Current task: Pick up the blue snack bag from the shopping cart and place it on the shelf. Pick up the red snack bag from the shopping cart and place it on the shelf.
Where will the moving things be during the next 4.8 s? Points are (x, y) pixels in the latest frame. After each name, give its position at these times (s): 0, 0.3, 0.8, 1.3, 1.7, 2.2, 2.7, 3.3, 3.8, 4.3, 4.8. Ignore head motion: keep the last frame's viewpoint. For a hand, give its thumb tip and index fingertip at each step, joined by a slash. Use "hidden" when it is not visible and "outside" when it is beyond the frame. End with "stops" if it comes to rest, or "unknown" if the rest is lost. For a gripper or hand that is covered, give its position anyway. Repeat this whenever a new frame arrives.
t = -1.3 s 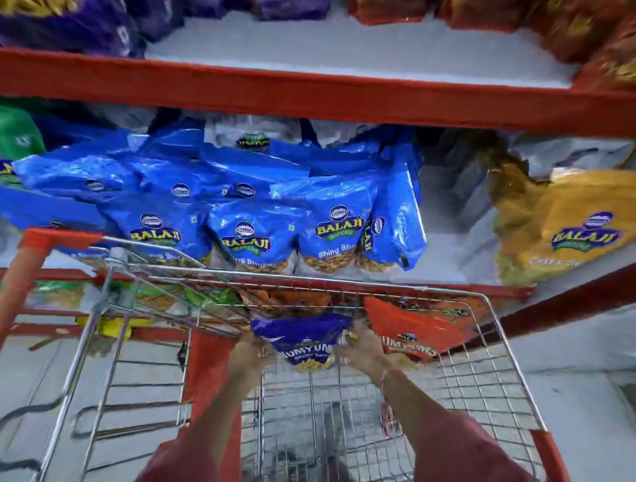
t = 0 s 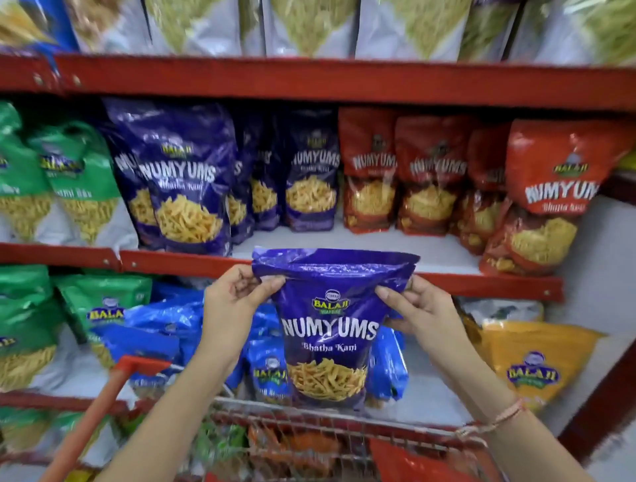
blue Numyums snack bag: (331, 330) (331, 247) (320, 223) (323, 201) (324, 203) (325, 206) (324, 205) (323, 198) (292, 215) stops
red Numyums snack bag: (415, 465) (415, 465) (415, 465) (415, 465) (415, 465) (415, 465) (415, 465) (415, 465) (415, 465) (415, 465) outside
left hand: (281, 282)/(269, 283) (283, 164)/(282, 159) (279, 125)/(277, 123) (290, 130)/(284, 126) (268, 169)/(285, 181) (269, 195)/(292, 211) (264, 202)/(290, 216) (261, 211)/(286, 219) (314, 345)/(326, 350) outside/(354, 456) (392, 471)/(377, 460)
right hand: (381, 292)/(375, 282) (389, 178)/(385, 179) (359, 130)/(368, 132) (360, 139)/(365, 138) (376, 172)/(360, 183) (371, 196)/(351, 204) (367, 199)/(345, 213) (362, 216)/(350, 219) (388, 359)/(387, 357) outside/(466, 469) outside

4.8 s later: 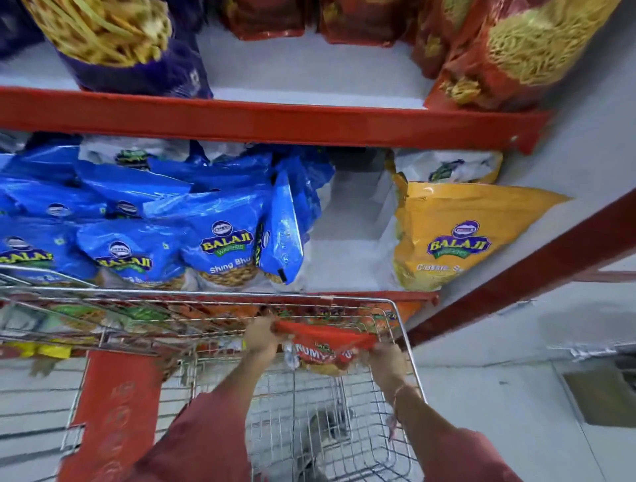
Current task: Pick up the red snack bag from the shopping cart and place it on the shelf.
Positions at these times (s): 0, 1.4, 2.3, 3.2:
red Numyums snack bag: (324, 349) outside outside outside
left hand: (296, 337)/(285, 327) outside outside outside
right hand: (356, 349)/(359, 359) outside outside outside

